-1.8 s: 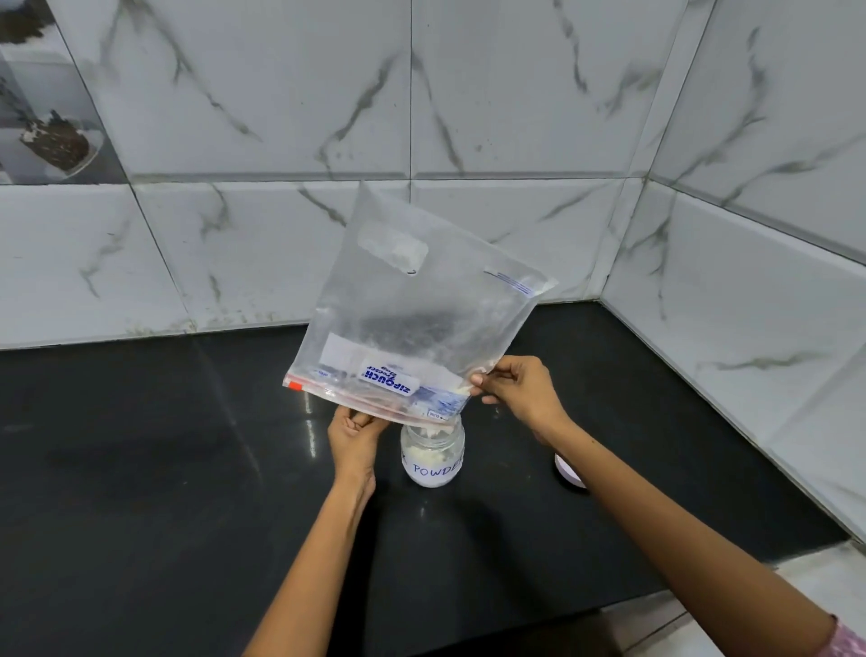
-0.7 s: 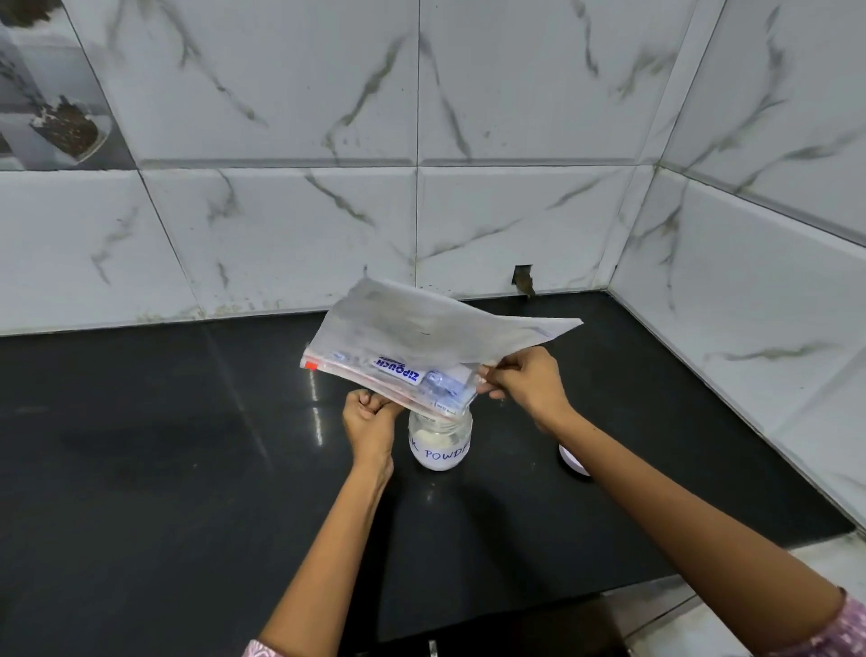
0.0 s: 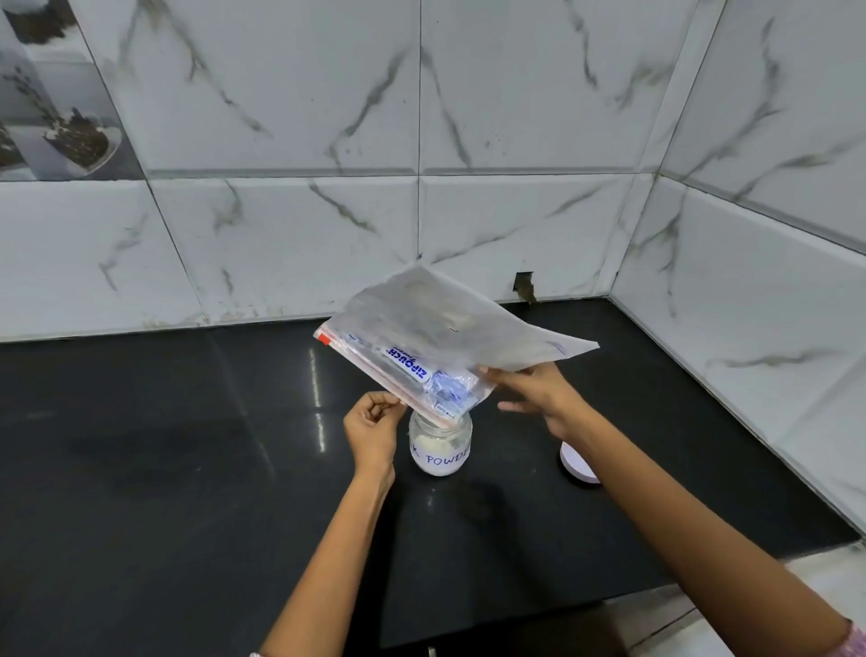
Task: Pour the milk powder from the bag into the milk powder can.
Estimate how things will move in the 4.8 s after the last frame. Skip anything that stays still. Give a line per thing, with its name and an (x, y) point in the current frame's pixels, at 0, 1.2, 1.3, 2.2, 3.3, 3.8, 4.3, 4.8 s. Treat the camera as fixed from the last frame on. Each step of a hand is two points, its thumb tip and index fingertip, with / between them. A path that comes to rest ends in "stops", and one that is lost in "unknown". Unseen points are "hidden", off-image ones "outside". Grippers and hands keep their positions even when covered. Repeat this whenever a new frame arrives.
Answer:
clear plastic zip bag: (433, 339) (427, 304) (427, 304) (418, 310) (424, 313) (418, 361) (424, 344) (420, 345)
left hand: (406, 402)/(400, 400) (407, 408)/(410, 393) (407, 409)/(412, 394) (410, 416)/(417, 398) (404, 412)/(409, 393) (402, 410)/(408, 394) (409, 405)/(413, 389) (401, 395)/(401, 382)
right hand: (479, 371)/(488, 354) (501, 322)/(494, 326) (498, 325)/(491, 328) (492, 337)/(485, 337) (493, 347)/(496, 342) (498, 350)/(498, 350) (512, 314)/(510, 310) (484, 334)/(489, 314)

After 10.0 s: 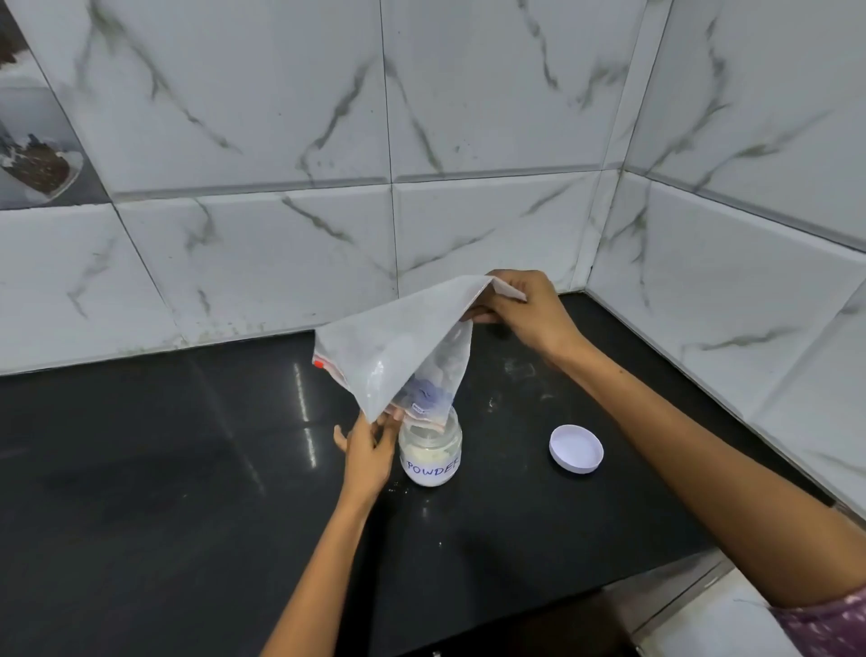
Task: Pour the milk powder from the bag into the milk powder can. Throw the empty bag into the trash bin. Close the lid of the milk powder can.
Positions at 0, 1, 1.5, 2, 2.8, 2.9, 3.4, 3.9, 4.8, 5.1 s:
clear plastic zip bag: (409, 345) (402, 360) (423, 330) (435, 356) outside outside outside outside outside outside
left hand: (396, 415)/(400, 404) (399, 411)/(399, 415) (391, 382)/(383, 385) (408, 369)/(403, 363) outside outside outside outside outside (373, 639)/(346, 602)
right hand: (477, 299)/(465, 308) (488, 322)/(484, 335) (541, 305)/(541, 318) (494, 366)/(474, 343) outside outside outside outside outside (475, 591)/(466, 578)

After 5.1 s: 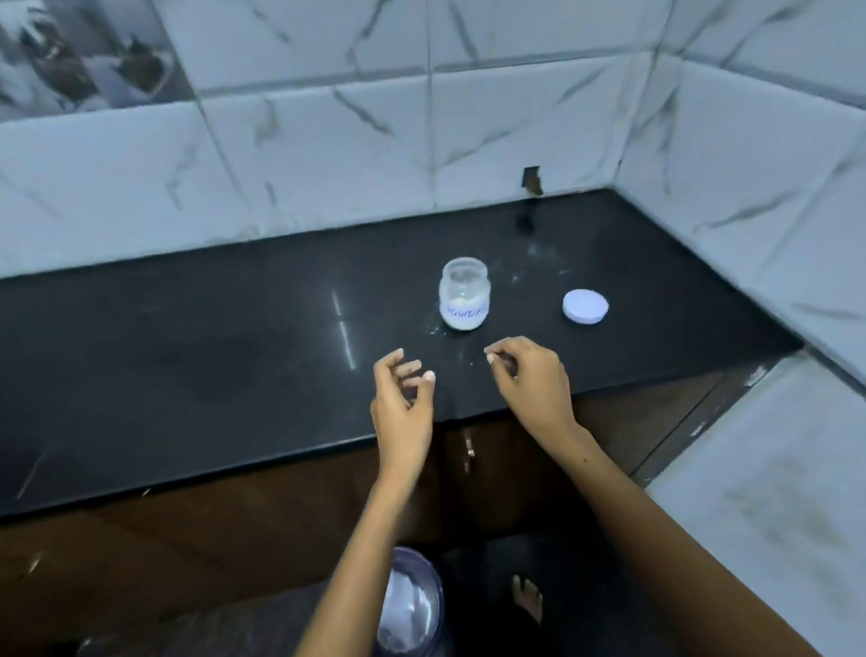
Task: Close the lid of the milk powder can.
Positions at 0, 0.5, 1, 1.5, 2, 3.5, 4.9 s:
glass jar labeled POWDER: (464, 295) (464, 295) (465, 290) (472, 279) stops
round white jar lid: (585, 306) (585, 306) (586, 299) (565, 294) (479, 243) (470, 262) (467, 264)
left hand: (428, 374)/(409, 354) (486, 303)/(460, 287) (494, 298)/(439, 275) (493, 280)/(461, 259) (495, 277)/(458, 262) (493, 277)/(462, 261) (490, 267)/(463, 258)
right hand: (495, 356)/(489, 352) (554, 279)/(548, 285) (556, 302)/(564, 301) (563, 294)/(551, 295) (499, 236)/(500, 224) (462, 264)/(463, 251) (460, 268)/(469, 247)

